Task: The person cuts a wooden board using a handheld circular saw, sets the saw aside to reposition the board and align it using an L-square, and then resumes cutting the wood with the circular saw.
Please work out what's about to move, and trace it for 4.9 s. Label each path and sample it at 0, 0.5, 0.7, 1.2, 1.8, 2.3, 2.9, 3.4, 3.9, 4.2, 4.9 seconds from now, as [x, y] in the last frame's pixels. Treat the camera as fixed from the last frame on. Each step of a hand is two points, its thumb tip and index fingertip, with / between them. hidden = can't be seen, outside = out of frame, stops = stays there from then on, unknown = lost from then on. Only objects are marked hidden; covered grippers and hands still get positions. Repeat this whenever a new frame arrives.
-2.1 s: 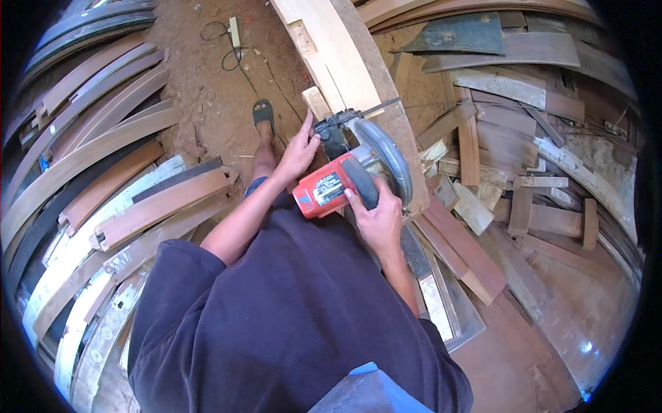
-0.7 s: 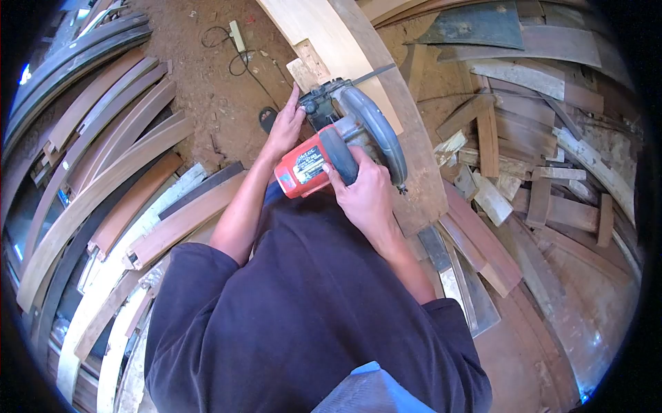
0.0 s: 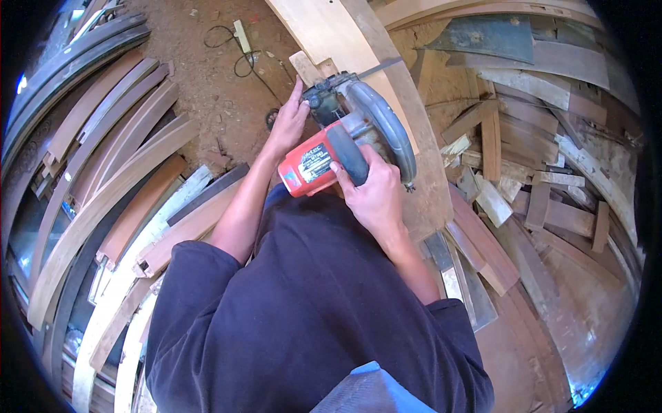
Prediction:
red circular saw: [341, 139] [330, 123] [325, 112] [307, 83] [285, 56] [260, 31] outside outside outside outside outside
left hand: [306, 102]/[297, 76] [297, 88]/[288, 64] [292, 79]/[284, 57] [277, 55]/[269, 36] [259, 33]/[256, 15] [246, 15]/[253, 2] outside outside outside outside outside
right hand: [337, 167]/[350, 152] [323, 146]/[338, 134] [317, 132]/[332, 120] [291, 91]/[307, 81] [262, 51]/[277, 38] [241, 16]/[253, 8] outside outside outside outside unknown

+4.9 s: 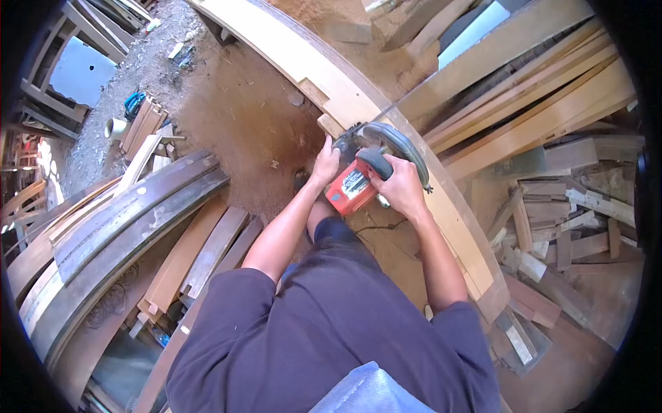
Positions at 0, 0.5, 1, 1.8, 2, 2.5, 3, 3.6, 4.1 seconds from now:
red circular saw: [369, 165] [351, 137] [333, 118] [282, 68] [272, 62] [253, 41] [240, 36] [228, 22] [215, 9]
left hand: [336, 147]/[326, 128] [319, 128]/[310, 111] [304, 112]/[296, 98] [264, 66]/[265, 60] [255, 65]/[257, 59] [242, 44]/[246, 38] [229, 40]/[233, 37] [217, 32]/[221, 28] [207, 21]/[209, 19]
right hand: [374, 174]/[375, 162] [349, 141]/[352, 131] [329, 115]/[332, 104] [272, 60]/[279, 51] [262, 51]/[265, 40] [239, 30]/[244, 22] [223, 21]/[229, 15] [208, 7]/[215, 2] outside

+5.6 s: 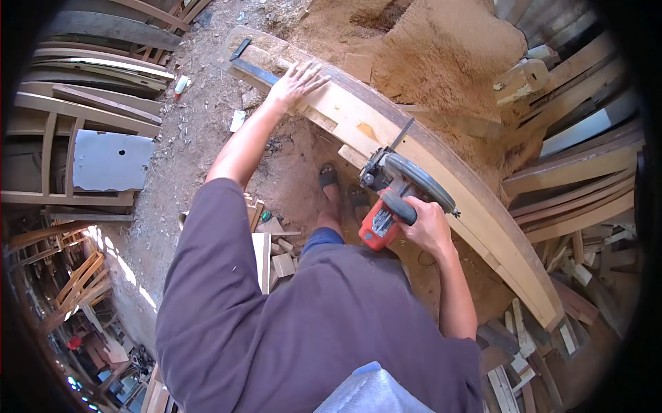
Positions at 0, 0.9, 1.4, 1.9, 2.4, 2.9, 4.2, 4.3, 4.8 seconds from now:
red circular saw: [395, 196] [389, 195] [391, 198] [391, 197] [378, 189] [356, 172] [292, 126] [284, 120] [263, 108]
left hand: [298, 106]/[329, 72] [304, 134]/[291, 111] [361, 182]/[366, 184] [361, 179]/[362, 182] [348, 173]/[354, 173] [328, 159]/[333, 158] [275, 124]/[282, 123] [270, 119]/[276, 119] [252, 107]/[259, 108]
right hand: [399, 218]/[401, 206] [392, 218]/[394, 205] [390, 219]/[395, 206] [391, 217]/[398, 208] [378, 208]/[384, 197] [351, 187]/[357, 178] [271, 127]/[281, 118] [262, 120]/[272, 113] [243, 108]/[252, 100]

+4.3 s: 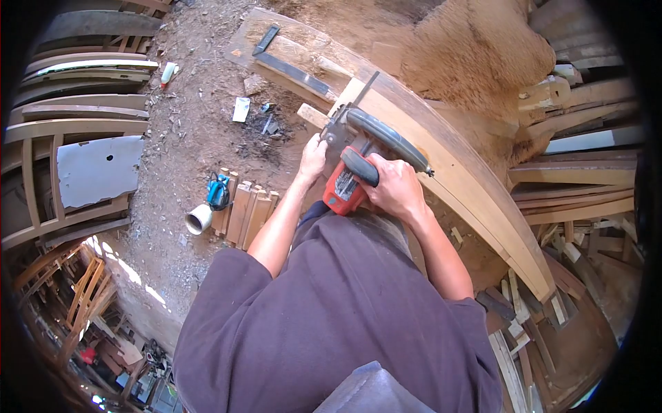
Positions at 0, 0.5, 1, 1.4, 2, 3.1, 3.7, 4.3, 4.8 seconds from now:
red circular saw: [359, 158] [335, 144] [301, 123] [240, 116] [478, 233] [330, 320] [365, 318] [411, 316] [439, 323]
metal L-square: [279, 65] [279, 65] [279, 65] [279, 65] [279, 65] [241, 36] hidden hidden hidden
left hand: [325, 142]/[331, 140] [304, 128]/[311, 128] [275, 112]/[283, 112] [202, 116]/[212, 112] [277, 96]/[279, 76] [226, 56]/[235, 40] [268, 122]/[259, 115] [444, 223]/[436, 217] [529, 251]/[527, 246]
right hand: [360, 179]/[368, 168] [332, 160]/[339, 148] [287, 137]/[295, 122] [236, 143]/[235, 124] [475, 259]/[486, 251] [343, 338]/[336, 337] [378, 330]/[372, 332] [416, 325]/[413, 326] [439, 330]/[438, 330]

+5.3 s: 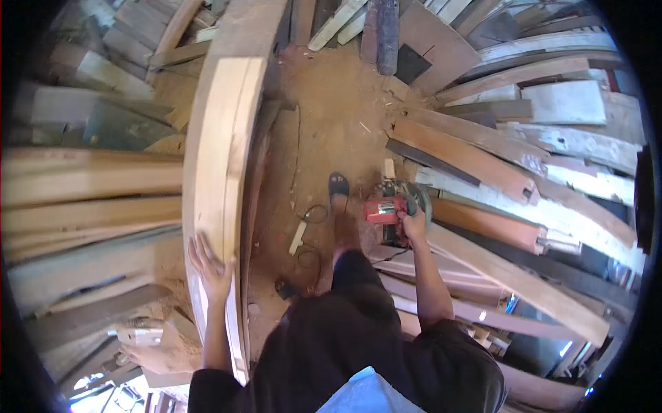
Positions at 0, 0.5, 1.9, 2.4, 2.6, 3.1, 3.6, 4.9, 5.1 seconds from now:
red circular saw: [396, 210] [360, 94] [376, 142] stops
notched pale wooden board: [220, 212] [220, 212] [220, 212] [220, 212] [220, 212] [248, 304] [249, 312] [173, 313] [126, 299]
left hand: [233, 259]/[201, 238] [231, 245]/[186, 230] [260, 251]/[231, 237] [276, 373]/[265, 369] [292, 379]/[291, 376] [261, 371]/[265, 372] [227, 368]/[250, 384] [185, 369]/[178, 350] [170, 364]/[159, 343]
right hand: [399, 211]/[401, 206] [359, 112]/[364, 105] unknown

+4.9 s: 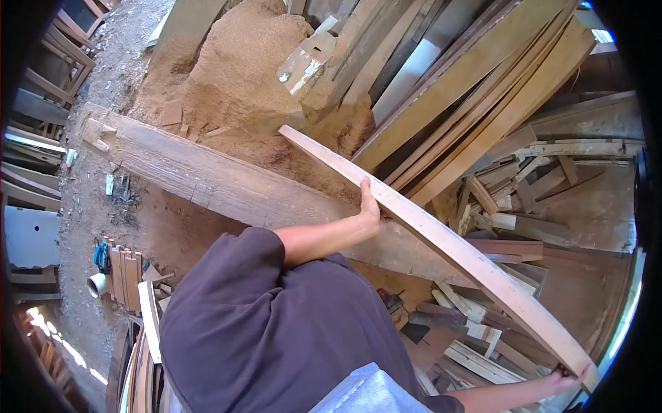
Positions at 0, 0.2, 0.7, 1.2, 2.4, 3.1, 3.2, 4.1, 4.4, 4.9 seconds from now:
notched pale wooden board: [440, 235] [466, 214] [504, 70] [457, 0] [401, 15] stops
long yellowish wooden plank: [512, 114] [512, 114] [512, 114] [512, 114] [512, 114] [510, 126] [509, 121] [567, 169] [560, 137] [457, 144]
left hand: [364, 177]/[387, 188] [377, 161]/[403, 170] [351, 148]/[345, 145] [293, 201]/[278, 170] [293, 204]/[280, 175] [384, 229]/[366, 195] [390, 228]/[369, 196] [395, 215]/[381, 192] [505, 163]/[503, 159] [442, 176]/[455, 180]

